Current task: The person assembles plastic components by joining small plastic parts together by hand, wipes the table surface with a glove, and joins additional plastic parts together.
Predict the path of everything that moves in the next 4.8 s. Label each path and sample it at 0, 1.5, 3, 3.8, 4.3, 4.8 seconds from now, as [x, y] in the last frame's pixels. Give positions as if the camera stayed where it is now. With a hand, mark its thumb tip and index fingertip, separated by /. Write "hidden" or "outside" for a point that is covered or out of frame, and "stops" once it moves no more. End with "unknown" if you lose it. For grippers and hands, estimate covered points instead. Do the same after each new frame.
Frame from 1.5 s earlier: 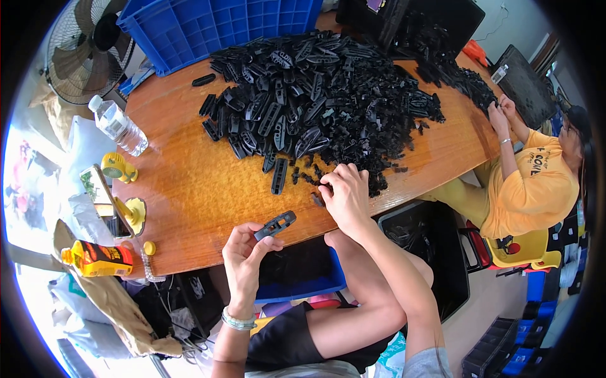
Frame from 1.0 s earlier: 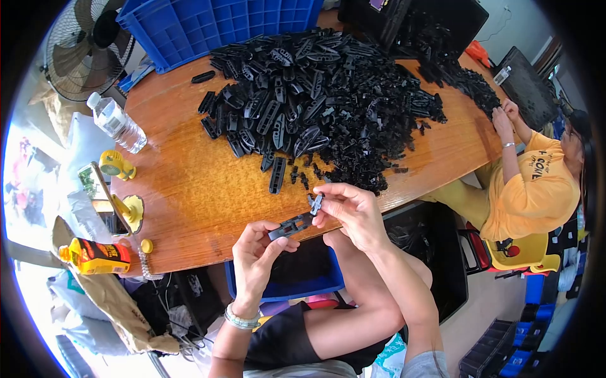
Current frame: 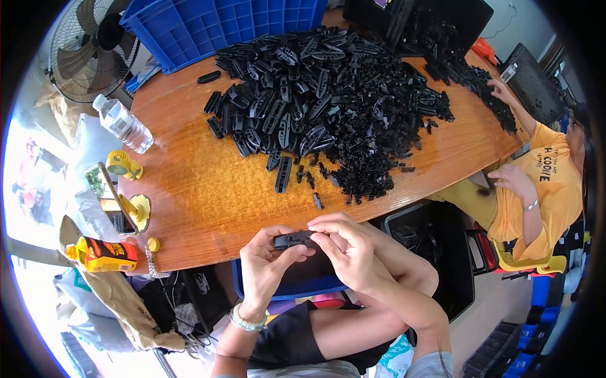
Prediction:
black oblong plastic shell: [283, 175] [299, 222] [298, 236] [290, 238] [299, 234] [301, 257]
small black plastic clip: [318, 201] [320, 221] hidden hidden hidden hidden
left hand: [301, 246]/[292, 231] [299, 238]/[294, 219] [294, 246]/[280, 236] [289, 245]/[275, 232] [297, 238]/[281, 231] [272, 177]/[262, 167]
right hand: [312, 236]/[312, 227] [320, 225]/[321, 218] [310, 248]/[309, 229] [313, 234]/[302, 225] [309, 240]/[311, 226] [332, 193]/[339, 189]

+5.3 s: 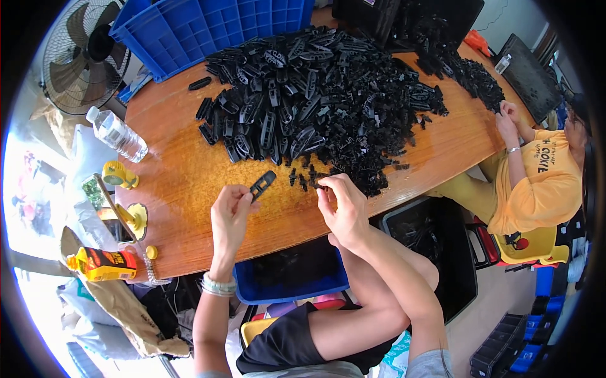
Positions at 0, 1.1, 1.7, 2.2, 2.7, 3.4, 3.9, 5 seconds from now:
black oblong plastic shell: [261, 185] [287, 248] hidden hidden hidden hidden hidden hidden
small black plastic clip: [317, 184] [299, 248] hidden hidden hidden hidden hidden hidden
black oblong plastic shell: hidden hidden hidden [245, 163] [281, 215] [271, 247] [284, 245] [286, 247]
small black plastic clip: hidden hidden hidden [292, 174] [297, 206] hidden hidden hidden
left hand: [247, 194]/[247, 191] [282, 246]/[279, 236] [258, 113]/[243, 110] [248, 172]/[238, 157] [283, 225]/[276, 214] [275, 254]/[267, 242] [291, 256]/[279, 244] [291, 253]/[284, 240]
right hand: [319, 191]/[323, 181] [308, 250]/[302, 234] [289, 176]/[290, 171] [299, 180]/[300, 174] [313, 204]/[306, 194] [427, 221]/[423, 220] [310, 246]/[303, 239] [302, 240]/[304, 234]

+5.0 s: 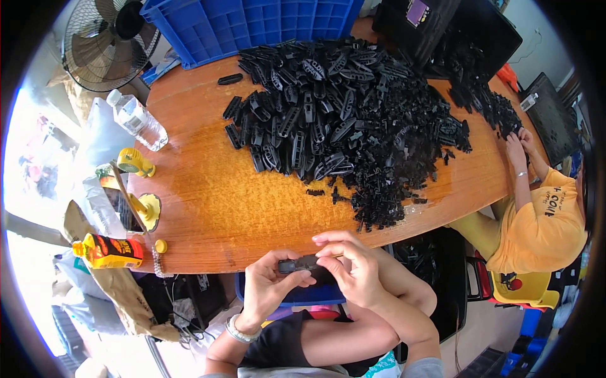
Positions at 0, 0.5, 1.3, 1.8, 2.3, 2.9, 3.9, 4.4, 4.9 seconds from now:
black oblong plastic shell: [301, 265] [299, 262] [311, 245] [298, 239] [273, 247] [253, 262] hidden hidden hidden
black oblong plastic shell: hidden hidden hidden hidden hidden hidden [278, 198] [285, 219] [299, 245]
small black plastic clip: hidden hidden hidden hidden hidden hidden [319, 189] [296, 216] hidden
left hand: [304, 270]/[299, 257] [303, 268]/[298, 253] [301, 243]/[306, 237] [296, 243]/[294, 227] [277, 253]/[276, 234] [252, 266]/[250, 258] [287, 205]/[271, 194] [298, 229]/[292, 217] [296, 250]/[296, 239]
right hand: [318, 261]/[321, 256] [318, 257]/[321, 254] [320, 244]/[317, 230] [307, 240]/[307, 229] [289, 242]/[285, 232] [263, 269]/[262, 249] [328, 188]/[325, 174] [306, 218]/[301, 202] [308, 251]/[306, 234]

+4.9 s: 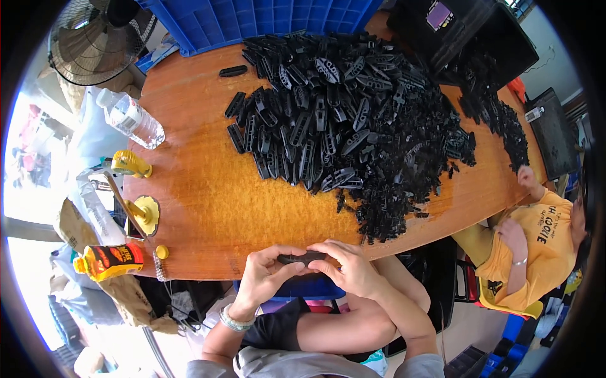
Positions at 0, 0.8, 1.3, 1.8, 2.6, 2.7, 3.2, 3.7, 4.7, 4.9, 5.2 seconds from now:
pile of black plastic shells: [308, 113] [308, 113] [308, 113] [314, 115] [298, 143] [300, 142] [299, 141] [291, 145] [307, 139] [299, 141] [291, 141]
left hand: [299, 263]/[299, 250] outside [259, 148]/[265, 151] [312, 78]/[304, 68] [290, 150]/[287, 122] [287, 148]/[284, 119] [275, 39]/[266, 33] [254, 75]/[251, 67] [330, 57]/[328, 46] [309, 74]/[311, 63] [299, 92]/[297, 78]
right hand: [311, 264]/[309, 247] [330, 224]/[330, 220] [342, 201]/[340, 190] [319, 226]/[320, 217] [294, 244]/[289, 231] [295, 244]/[290, 231] [291, 261]/[284, 247] [294, 255]/[285, 243] [293, 264]/[286, 250] [292, 261]/[285, 252] [290, 265]/[281, 254]

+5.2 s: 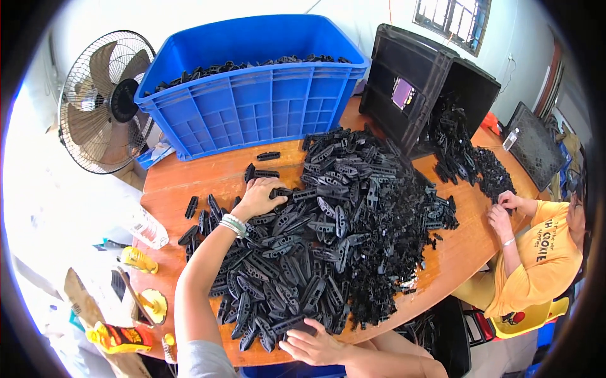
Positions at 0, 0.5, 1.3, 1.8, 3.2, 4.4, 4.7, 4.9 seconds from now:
pile of black plastic shells: [282, 244] [270, 256] [277, 272] stops
black oblong plastic shell: hidden hidden hidden [276, 288] [300, 363] hidden hidden hidden
black oblong plastic shell: hidden hidden hidden hidden hidden [319, 343] [315, 351] [309, 357]
left hand: [285, 199]/[282, 185] [272, 199]/[270, 194] [280, 295]/[285, 287] [280, 300]/[270, 290] [288, 363]/[285, 356] [314, 354]/[311, 339] [318, 362]/[301, 333] [314, 363]/[296, 350]
right hand: [291, 350]/[281, 342] [292, 343]/[283, 332] [344, 322]/[346, 315] [353, 327]/[357, 323] [318, 357]/[319, 351] [328, 348]/[325, 340] [327, 351]/[325, 345] [325, 354]/[323, 348]

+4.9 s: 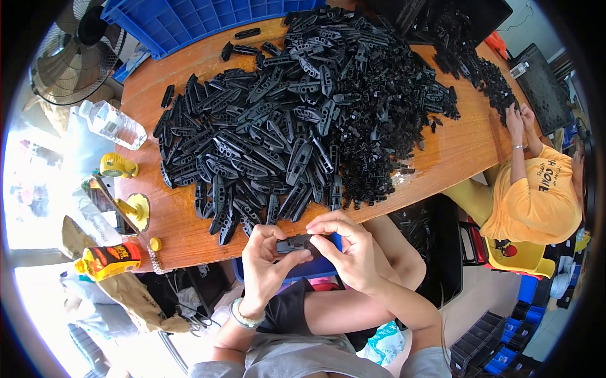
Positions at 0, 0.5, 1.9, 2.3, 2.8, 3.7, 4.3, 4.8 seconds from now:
pile of black plastic shells: [253, 137] [253, 137] [253, 137] [257, 142] [255, 136] [242, 125] stops
black oblong plastic shell: hidden hidden hidden hidden hidden hidden [286, 173] [293, 236]
left hand: [303, 251]/[281, 235] [294, 245]/[275, 235] [297, 222]/[296, 217] [296, 224]/[296, 216] [288, 213]/[287, 187] [275, 185]/[275, 164] [274, 178]/[274, 171] [301, 246]/[301, 227]
right hand: [314, 239]/[312, 231] [310, 244]/[311, 230] [363, 181]/[369, 176] [354, 200]/[355, 194] [343, 184]/[341, 171] [317, 162]/[314, 146] [350, 203]/[352, 200] [317, 241]/[316, 231]

